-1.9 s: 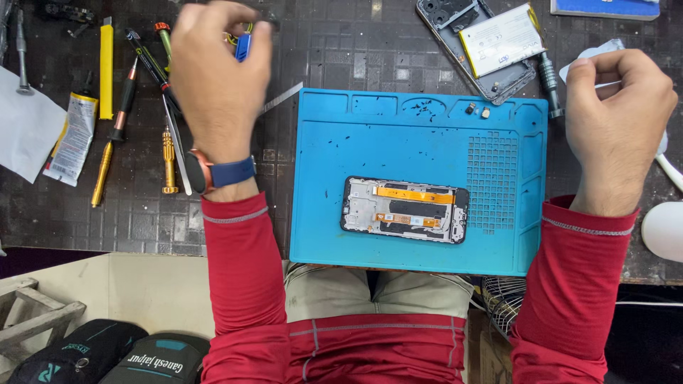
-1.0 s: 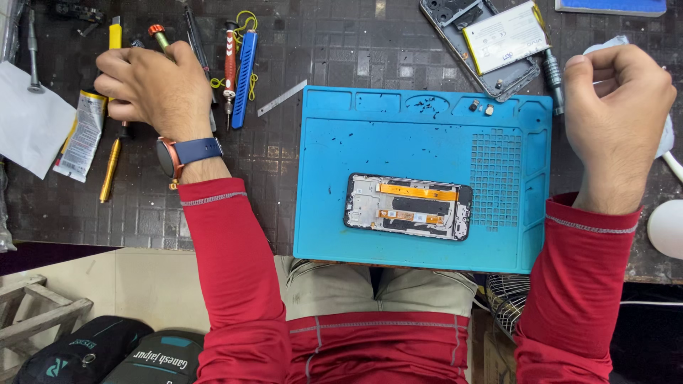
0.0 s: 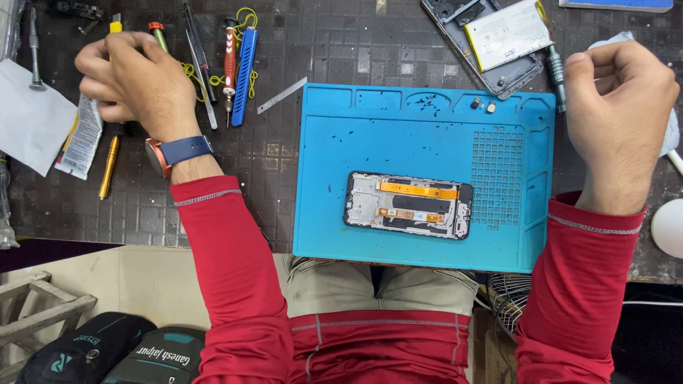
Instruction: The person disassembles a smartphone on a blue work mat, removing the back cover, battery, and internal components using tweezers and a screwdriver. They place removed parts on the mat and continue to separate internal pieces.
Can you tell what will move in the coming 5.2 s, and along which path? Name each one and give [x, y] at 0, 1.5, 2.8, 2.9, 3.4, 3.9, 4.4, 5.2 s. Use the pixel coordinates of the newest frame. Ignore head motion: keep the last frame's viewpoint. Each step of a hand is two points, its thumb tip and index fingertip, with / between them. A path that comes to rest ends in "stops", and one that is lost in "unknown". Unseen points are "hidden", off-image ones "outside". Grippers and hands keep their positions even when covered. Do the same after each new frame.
long silver tweezers: [202, 79] [130, 51] [500, 135] [490, 118] [483, 194] [414, 211] stops
left hand: [146, 40]/[154, 48] [44, 17]/[88, 26] [424, 152]/[418, 149] [419, 166]/[416, 155] [415, 165]/[417, 164] [406, 138]/[408, 149] [410, 133]/[409, 149] [410, 133]/[411, 148]
right hand: [585, 71]/[580, 72] [587, 66]/[579, 71] [448, 147]/[464, 125] [449, 142]/[459, 122] [444, 204]/[460, 191] [386, 211]/[401, 204] [384, 210]/[398, 203] [381, 213]/[387, 201]

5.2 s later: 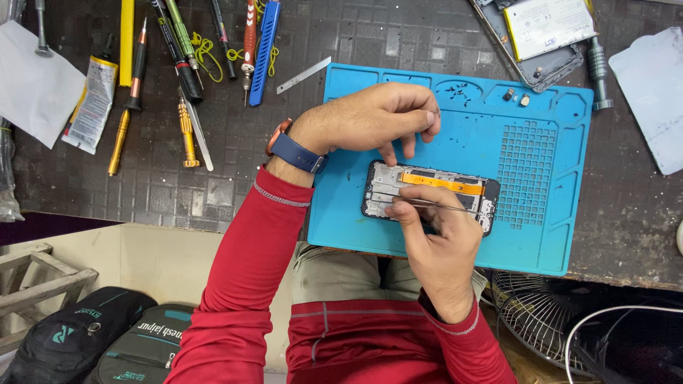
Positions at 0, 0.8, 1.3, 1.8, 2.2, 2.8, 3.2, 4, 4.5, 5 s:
long silver tweezers: [426, 203] [425, 212] [436, 211] [450, 213] [588, 195] [642, 90] [634, 91] [622, 99] [638, 103] [643, 107]
tiny square silver phone component: hidden hidden hidden hidden [478, 167] [548, 97] [542, 104] [540, 101] stops
left hand: [435, 119]/[433, 136] [432, 118]/[432, 135] [432, 116]/[432, 134] [432, 115]/[430, 131] [432, 113]/[429, 133] [408, 30]/[400, 82] [407, 35]/[408, 87] [417, 51]/[419, 96] [414, 46]/[420, 93] [429, 136]/[420, 138]
right hand: [398, 201]/[404, 190] [389, 206]/[402, 194] [403, 205]/[413, 195] [419, 208]/[429, 196] [555, 190]/[557, 179] [607, 82]/[611, 85] [601, 92]/[600, 83] [563, 95]/[574, 93] [577, 96]/[581, 95] [588, 100]/[591, 95]

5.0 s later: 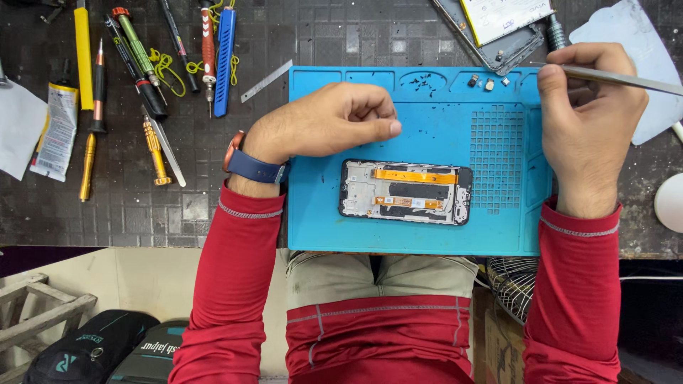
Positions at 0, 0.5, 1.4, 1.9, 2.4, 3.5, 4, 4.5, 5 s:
phone frame with orange flex cables: [406, 192] [406, 192] [406, 192] [406, 192] [409, 191] [405, 205] [399, 170] [403, 177] [403, 178]
long silver tweezers: [609, 78] [604, 74] [613, 75] [612, 72] [617, 71] [622, 70] [621, 72] [462, 194] [435, 198]
left hand: [397, 129]/[392, 131] [384, 158]/[389, 140] [366, 169]/[373, 154] [366, 170]/[373, 153] [382, 181]/[380, 155] [421, 208]/[423, 173] [420, 147]/[424, 141] [422, 160]/[420, 147] [420, 164]/[416, 148]
right hand: [555, 76]/[558, 71] [560, 63]/[564, 67] [557, 58]/[562, 64] [555, 58]/[562, 60] [553, 58]/[571, 55] [556, 57]/[576, 53] [584, 58]/[605, 62] [426, 198]/[436, 180] [402, 200]/[412, 193]

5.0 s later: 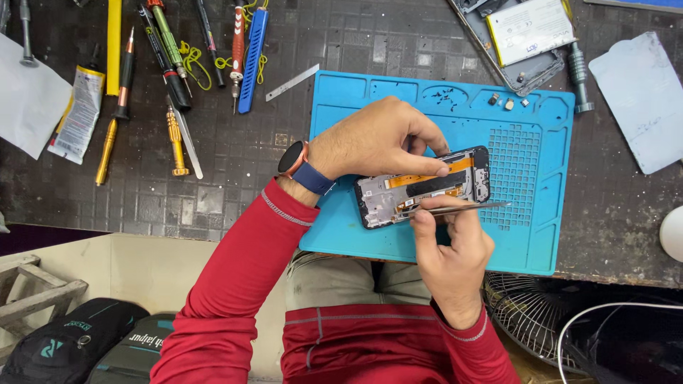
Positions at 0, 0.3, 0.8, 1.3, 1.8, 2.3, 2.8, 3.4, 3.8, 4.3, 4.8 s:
phone frame with orange flex cables: [423, 188] [422, 187] [422, 186] [422, 187] [421, 187] [420, 160] [408, 190] [388, 213] [390, 218] [394, 216] [383, 214]
long silver tweezers: [452, 209] [448, 205] [434, 202] [449, 193] [452, 188] [505, 198] [528, 217] [501, 184] [511, 204] [478, 212] [435, 184]
left hand: [441, 175]/[437, 158] [441, 174]/[439, 156] [441, 170]/[441, 154] [440, 171]/[442, 153] [440, 170]/[444, 154] [421, 139]/[437, 96] [405, 134]/[402, 112] [364, 206]/[320, 190] [411, 268]/[400, 187] [404, 240]/[377, 173] [398, 232]/[371, 170]
right hand: [419, 209]/[430, 203] [418, 207]/[427, 203] [422, 199]/[424, 199] [422, 193]/[425, 197] [427, 190]/[425, 196] [480, 196]/[494, 186] [500, 205]/[519, 199] [505, 222]/[512, 186] [504, 214]/[528, 197] [463, 210]/[468, 192] [408, 184]/[411, 174]

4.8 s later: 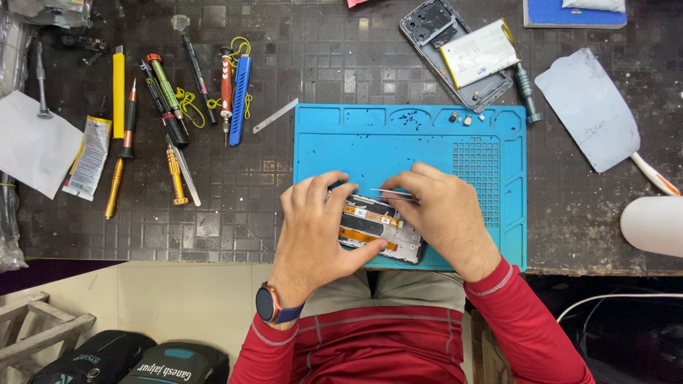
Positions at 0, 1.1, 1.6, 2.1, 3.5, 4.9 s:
phone frame with orange flex cables: [366, 226] [370, 221] [383, 220] stops
long silver tweezers: [411, 195] [456, 117] [459, 206] [462, 212] [460, 213] [456, 216]
left hand: [381, 242]/[352, 187] [385, 259]/[362, 192] [401, 253]/[389, 193] [401, 253]/[388, 195] [403, 254]/[392, 194] [403, 255]/[393, 195]
right hand: [386, 197]/[388, 188] [441, 120]/[450, 108] [449, 209]/[447, 195] [434, 213]/[440, 205] stops

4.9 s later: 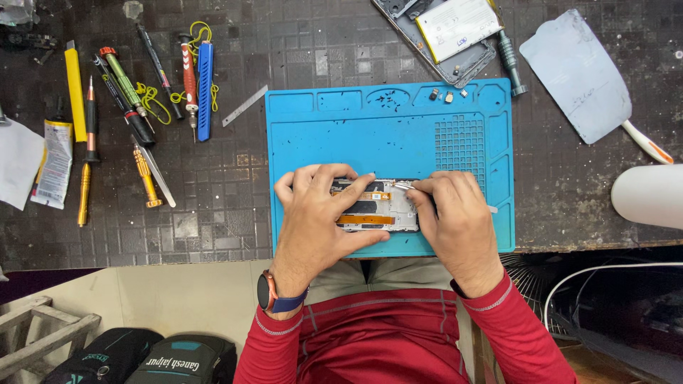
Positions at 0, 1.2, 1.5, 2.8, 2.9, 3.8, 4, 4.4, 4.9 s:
long silver tweezers: [439, 196] [441, 194] [442, 194] [446, 194] [446, 196] [451, 184] stops
right hand: [413, 193]/[421, 186] [412, 198]/[410, 182] [413, 198]/[410, 182] [415, 189]/[417, 179] [414, 189]/[417, 179] [424, 181]/[421, 168] [422, 186]/[421, 175] [415, 189]/[415, 180] [415, 193]/[411, 180]

